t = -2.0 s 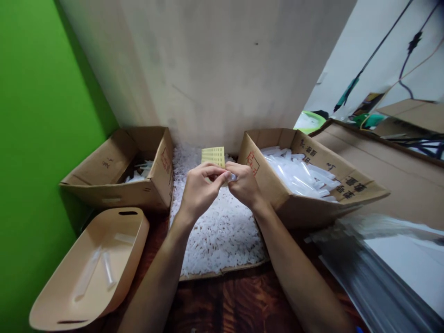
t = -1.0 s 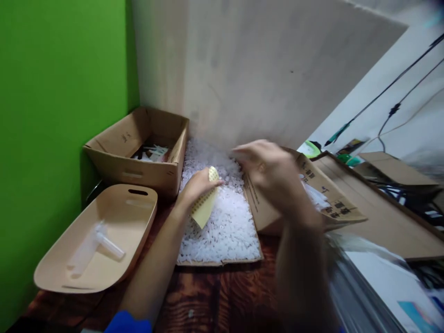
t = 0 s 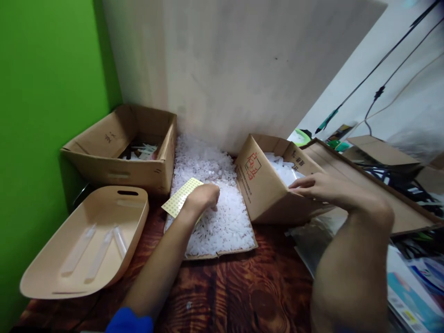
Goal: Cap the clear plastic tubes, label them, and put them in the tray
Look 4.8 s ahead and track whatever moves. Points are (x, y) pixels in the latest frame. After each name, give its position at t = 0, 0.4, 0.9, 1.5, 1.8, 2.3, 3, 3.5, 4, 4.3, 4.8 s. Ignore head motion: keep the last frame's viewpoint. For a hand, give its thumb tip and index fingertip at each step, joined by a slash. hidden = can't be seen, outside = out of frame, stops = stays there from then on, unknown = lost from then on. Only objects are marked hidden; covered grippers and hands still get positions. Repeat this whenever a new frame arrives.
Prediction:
clear plastic tube: hidden (293, 181) (273, 160) (229, 173) (232, 174) (238, 166) (231, 166) (238, 165) (244, 165) stops
left hand: (218, 207)/(215, 203) (222, 208)/(218, 201) (220, 206)/(218, 204) (223, 178)/(214, 176) (226, 179)/(216, 176) (225, 180)/(221, 170) (232, 166)/(226, 161) (230, 163)/(227, 160) (238, 164)/(236, 162) (242, 163)/(240, 161) (221, 189)/(226, 187)
right hand: (291, 193)/(287, 196) (287, 188)/(282, 187) (273, 148)/(269, 137) (227, 175)/(224, 176) (229, 174)/(226, 178) (234, 169)/(232, 172) (228, 167)/(222, 165) (233, 165)/(239, 166) (237, 166)/(245, 171) (241, 161)/(249, 170) (241, 163)/(238, 164)

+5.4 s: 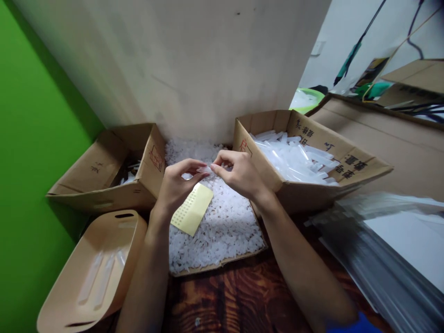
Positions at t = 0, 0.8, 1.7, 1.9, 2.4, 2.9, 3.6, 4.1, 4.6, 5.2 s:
yellow sticker sheet: (192, 208) (192, 208) (192, 208) (192, 208) (192, 208) (193, 189) (209, 169) (206, 167) (208, 167) (202, 163)
clear plastic tube: (219, 167) (215, 169) (209, 166) (206, 165) (219, 158) (214, 171) (233, 163) (231, 164) (231, 165) (218, 172)
small clear plastic cap: (205, 169) (204, 171) (193, 167) (194, 166) (212, 170) hidden hidden hidden hidden hidden
left hand: (210, 173)/(205, 168) (218, 177)/(207, 170) (192, 156)/(190, 185) (201, 165)/(199, 174) (194, 189)/(185, 184) (188, 174)/(190, 178) (207, 171)/(204, 167) (202, 170)/(203, 169) (199, 170)/(201, 172) (210, 171)/(210, 174)
right hand: (212, 165)/(216, 172) (205, 161)/(220, 163) (202, 170)/(204, 167) (206, 165)/(207, 168) (210, 157)/(218, 163) (198, 185)/(206, 178) (205, 169)/(207, 168) (204, 169)/(205, 171) (204, 169)/(210, 175) (209, 173)/(214, 181)

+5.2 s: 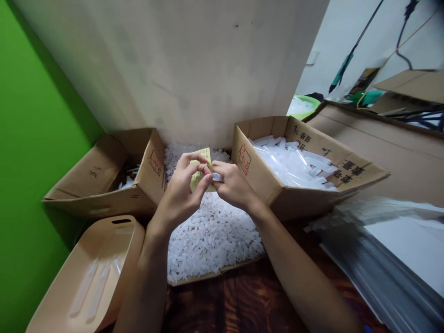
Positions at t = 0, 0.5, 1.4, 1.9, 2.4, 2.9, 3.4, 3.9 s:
yellow sticker sheet: (202, 167) (202, 167) (182, 174) (191, 164) (197, 172) (186, 197) stops
clear plastic tube: (217, 177) (217, 177) (221, 170) (165, 209) (96, 257) stops
clear plastic tube: hidden hidden hidden hidden hidden hidden (244, 147) (206, 167)
left hand: (210, 176)/(210, 179) (211, 176)/(211, 178) (197, 179)/(182, 153) (200, 172)/(184, 158) (201, 182)/(193, 171) (201, 189)/(204, 188) (229, 198)/(227, 197) (185, 160)/(184, 159)
right hand: (209, 178)/(214, 186) (212, 180)/(217, 186) (217, 170)/(217, 182) (145, 232)/(153, 243) (195, 146)/(186, 150) (291, 177)/(290, 177) (240, 139)/(234, 125) (198, 168)/(199, 166)

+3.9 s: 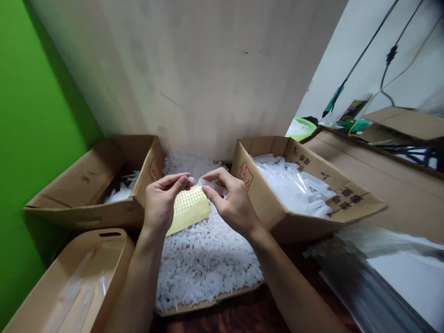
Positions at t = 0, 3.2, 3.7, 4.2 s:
left hand: (188, 176)/(187, 174) (184, 186)/(188, 190) (211, 206)/(217, 205) (222, 201)/(220, 202)

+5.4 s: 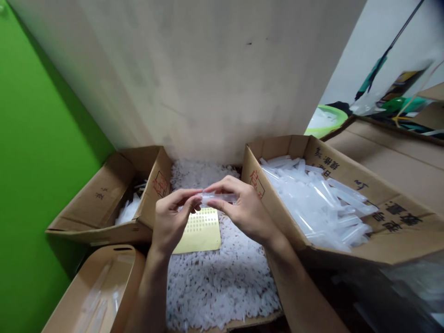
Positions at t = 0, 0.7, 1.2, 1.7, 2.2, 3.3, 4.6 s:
yellow sticker sheet: (198, 231) (198, 231) (198, 231) (198, 231) (199, 232) (201, 203) (208, 201)
clear plastic tube: (218, 197) (219, 200) (214, 201) (214, 200) (229, 191) (234, 201) (230, 201)
small clear plastic cap: (200, 198) (207, 202) (200, 203) (203, 202) (217, 198) hidden hidden
left hand: (201, 197)/(202, 194) (209, 207)/(209, 202) (205, 205)/(204, 207) (207, 202)/(208, 205) (201, 220)/(200, 207) (201, 209)/(200, 203) (197, 205)/(199, 208)
right hand: (206, 200)/(206, 195) (210, 194)/(221, 202) (204, 197)/(216, 200) (203, 195)/(218, 199) (215, 193)/(224, 187) (203, 207)/(201, 203) (201, 205)/(210, 208)

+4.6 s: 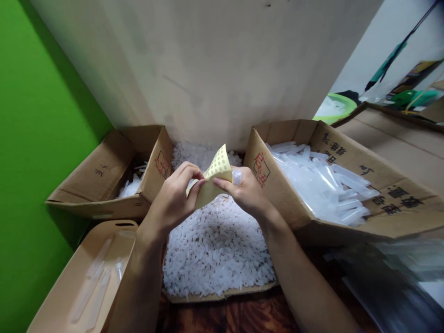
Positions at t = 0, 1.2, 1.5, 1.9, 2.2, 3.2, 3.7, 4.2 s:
yellow sticker sheet: (214, 176) (210, 169) (209, 169) (210, 168) (209, 167) (210, 161) (211, 166) (216, 183)
clear plastic tube: (237, 177) (221, 186) (221, 186) (221, 186) (223, 185) (232, 184) (212, 194) (109, 259)
left hand: (202, 180)/(204, 183) (217, 182)/(215, 187) (217, 182)/(215, 186) (217, 182)/(215, 186) (220, 182)/(219, 178) (231, 181)/(231, 184) (206, 185)/(205, 180) (209, 199)/(205, 187)
right hand: (206, 179)/(215, 184) (220, 189)/(203, 187) (217, 188)/(204, 188) (217, 187)/(204, 187) (217, 186)/(208, 190) (212, 178)/(208, 186) (162, 199)/(182, 194) (240, 165)/(233, 162)

